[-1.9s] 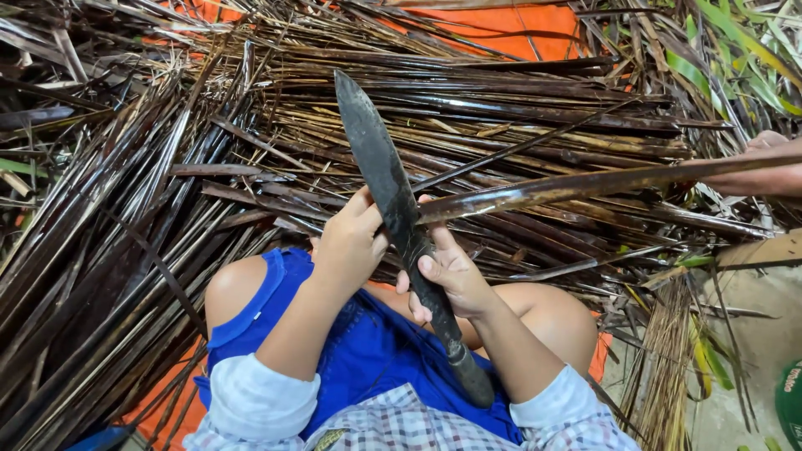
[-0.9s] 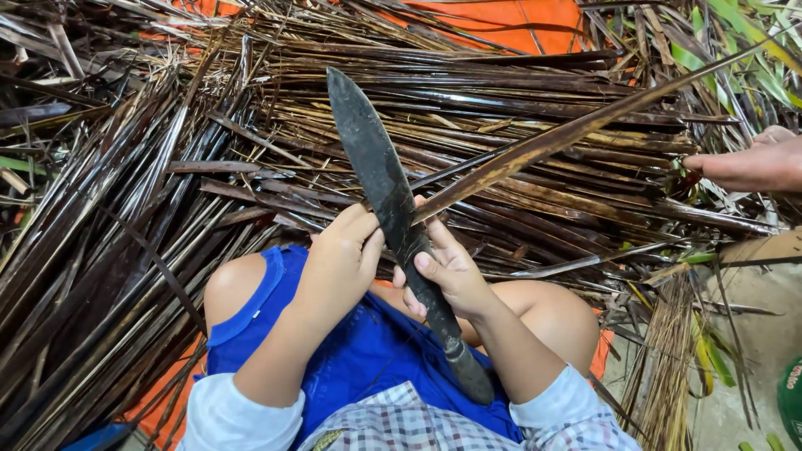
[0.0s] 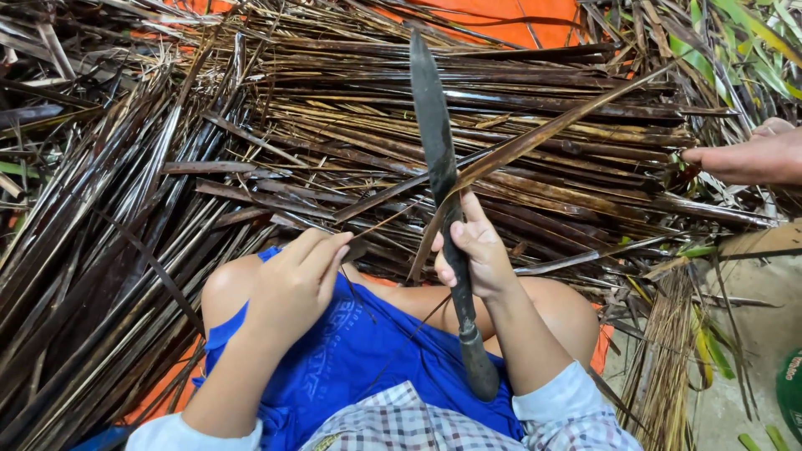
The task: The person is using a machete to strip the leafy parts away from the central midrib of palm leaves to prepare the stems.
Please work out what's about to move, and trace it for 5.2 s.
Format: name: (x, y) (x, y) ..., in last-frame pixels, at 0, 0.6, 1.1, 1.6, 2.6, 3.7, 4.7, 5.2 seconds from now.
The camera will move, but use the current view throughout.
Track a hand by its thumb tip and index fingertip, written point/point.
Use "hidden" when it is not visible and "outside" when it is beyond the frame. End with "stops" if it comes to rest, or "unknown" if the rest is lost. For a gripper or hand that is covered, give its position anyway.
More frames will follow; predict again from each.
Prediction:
dark machete: (450, 215) (476, 211) (505, 205) (511, 206) (508, 202) (394, 237) (408, 226) (424, 217)
brown palm leaf with thin midrib: (495, 160) (476, 176) (457, 183) (401, 203) (173, 252) (481, 168) (496, 170) (502, 169)
flat brown palm leaf strip: (429, 238) (440, 251) (418, 262) (396, 276) (376, 292) stops
left hand: (343, 247)/(350, 238) (291, 272)/(296, 262) (204, 275)/(217, 267) (111, 276)/(126, 264) (27, 302)/(42, 281) (385, 235)/(399, 230) (407, 252)/(412, 230) (381, 261)/(403, 228)
right hand: (453, 226)/(460, 179) (478, 210)/(485, 169) (509, 191)/(519, 157) (517, 188)/(529, 157) (510, 188)/(534, 152) (415, 284)/(439, 203) (426, 271)/(440, 202) (436, 261)/(451, 194)

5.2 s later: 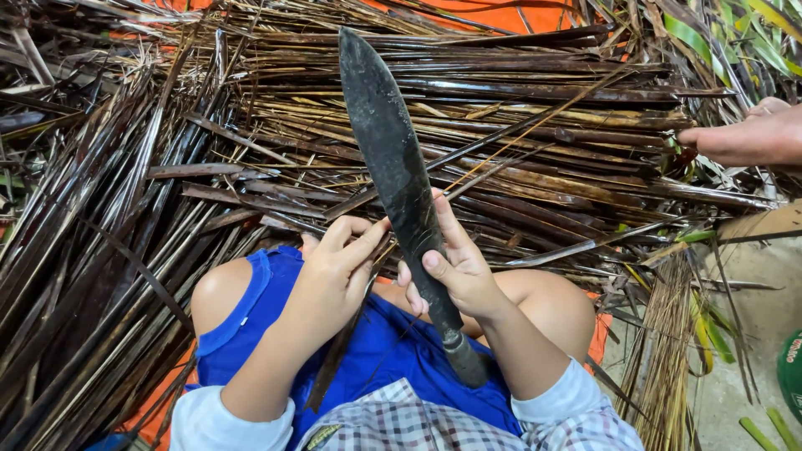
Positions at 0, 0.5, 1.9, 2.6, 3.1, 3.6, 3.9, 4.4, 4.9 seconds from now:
dark machete: (411, 213) (421, 206) (396, 224) (392, 226) (410, 216) (421, 209) (425, 207) (433, 206) (433, 209)
brown palm leaf with thin midrib: (489, 160) (489, 161) (483, 158) (484, 157) (488, 165) (480, 176) (464, 186) (440, 198) (437, 204)
left hand: (370, 259)/(390, 225) (360, 257)/(388, 227) (377, 255)/(385, 268) (378, 257)/(389, 261) (359, 263)/(374, 273) (336, 274)/(361, 262) (315, 283)/(338, 270) (288, 306)/(310, 283) (373, 243)/(381, 238)
right hand: (424, 258)/(438, 189) (431, 253)/(447, 185) (415, 271)/(418, 199) (412, 274)/(418, 201) (426, 265)/(435, 194) (433, 255)/(447, 190) (436, 252)/(450, 186) (443, 251)/(456, 185) (438, 252)/(461, 181)

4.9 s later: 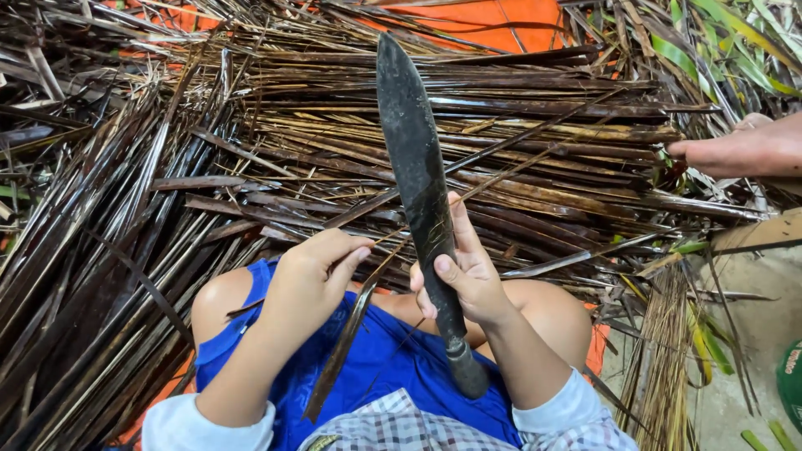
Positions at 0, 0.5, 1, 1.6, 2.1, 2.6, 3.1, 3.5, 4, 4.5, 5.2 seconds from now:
dark machete: (429, 218) (414, 226) (432, 215) (431, 217) (401, 232) (418, 224) (432, 216) (429, 218) (436, 216) (448, 211) (459, 208)
brown palm leaf with thin midrib: (432, 213) (405, 228) (378, 243) (359, 250) (374, 241) (356, 250) (343, 254) (341, 253) (333, 254) (301, 266) (275, 282)
left hand: (370, 251)/(379, 246) (351, 255)/(362, 253) (301, 281)/(321, 269) (278, 286)/(291, 279) (312, 270)/(329, 260) (287, 278)/(303, 272) (261, 289)/(275, 279) (264, 285)/(279, 271) (246, 290)/(263, 280) (203, 298)/(225, 291) (173, 324)/(200, 312)
right hand: (433, 260)/(455, 191) (424, 269)/(441, 200) (443, 258)/(456, 195) (442, 260)/(458, 193) (422, 277)/(425, 207) (434, 269)/(436, 204) (443, 262)/(450, 197) (442, 267)/(459, 198) (449, 264)/(462, 198) (454, 258)/(470, 195) (463, 250)/(483, 187)

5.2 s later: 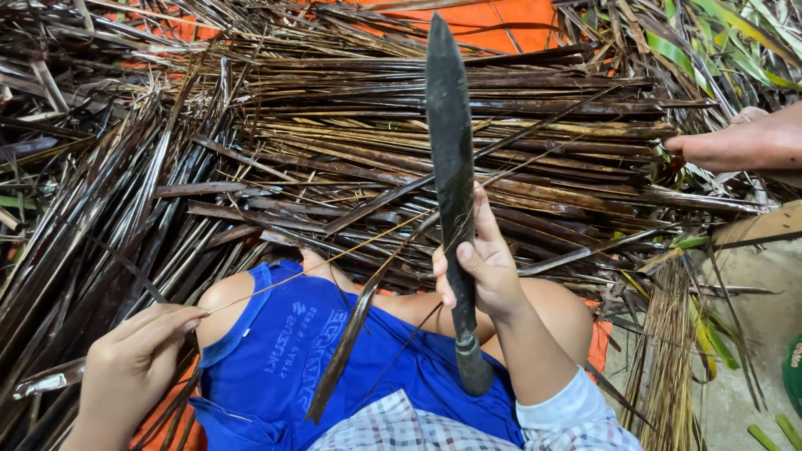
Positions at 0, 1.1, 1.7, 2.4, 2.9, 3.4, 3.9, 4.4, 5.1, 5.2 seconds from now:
dark machete: (456, 208) (451, 210) (471, 204) (421, 226) (415, 231) (404, 236) (405, 233) (468, 211) (385, 243) (402, 235)
brown palm leaf with thin midrib: (276, 284) (198, 284) (114, 356) (282, 225) (377, 244) (362, 239) (354, 239) (269, 256) (302, 264) (300, 262)
left hand: (177, 328)/(203, 316) (69, 333)/(83, 329) (46, 346)/(39, 334) (320, 205)/(311, 206) (376, 253)/(384, 245) (373, 229)/(382, 243) (369, 230)/(380, 231) (284, 243)/(288, 238) (348, 240)/(359, 244) (336, 243)/(348, 243)
right hand: (461, 249)/(480, 186) (455, 243)/(472, 183) (471, 231)/(497, 173) (430, 262)/(438, 193) (423, 265)/(431, 201) (418, 276)/(424, 207) (419, 269)/(404, 241) (469, 218)/(465, 209) (404, 278)/(391, 237) (416, 268)/(406, 227)

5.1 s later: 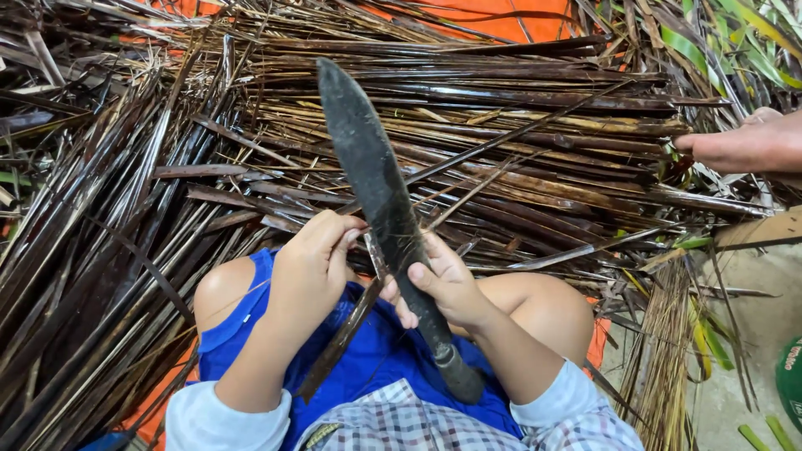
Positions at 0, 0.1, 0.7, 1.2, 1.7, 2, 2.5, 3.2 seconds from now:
dark machete: (393, 233) (411, 225) (399, 231) (401, 231) (457, 220) (375, 263) (438, 246) (417, 284)
brown palm leaf with thin midrib: (307, 251) (305, 248) (320, 235) (332, 233) (324, 235) (323, 241) (278, 246) (247, 251)
left hand: (355, 228)/(366, 232) (342, 231)/(355, 231) (342, 230)/(348, 222) (336, 235)/(342, 226) (322, 236)/(329, 230) (331, 241)/(334, 236) (284, 244)/(289, 239) (375, 282)/(391, 267)
right hand: (410, 269)/(398, 227) (423, 259)/(413, 217) (414, 271)/(402, 231) (417, 268)/(406, 222) (459, 243)/(454, 210) (387, 284)/(369, 247) (430, 212)/(427, 196) (427, 253)/(439, 260)

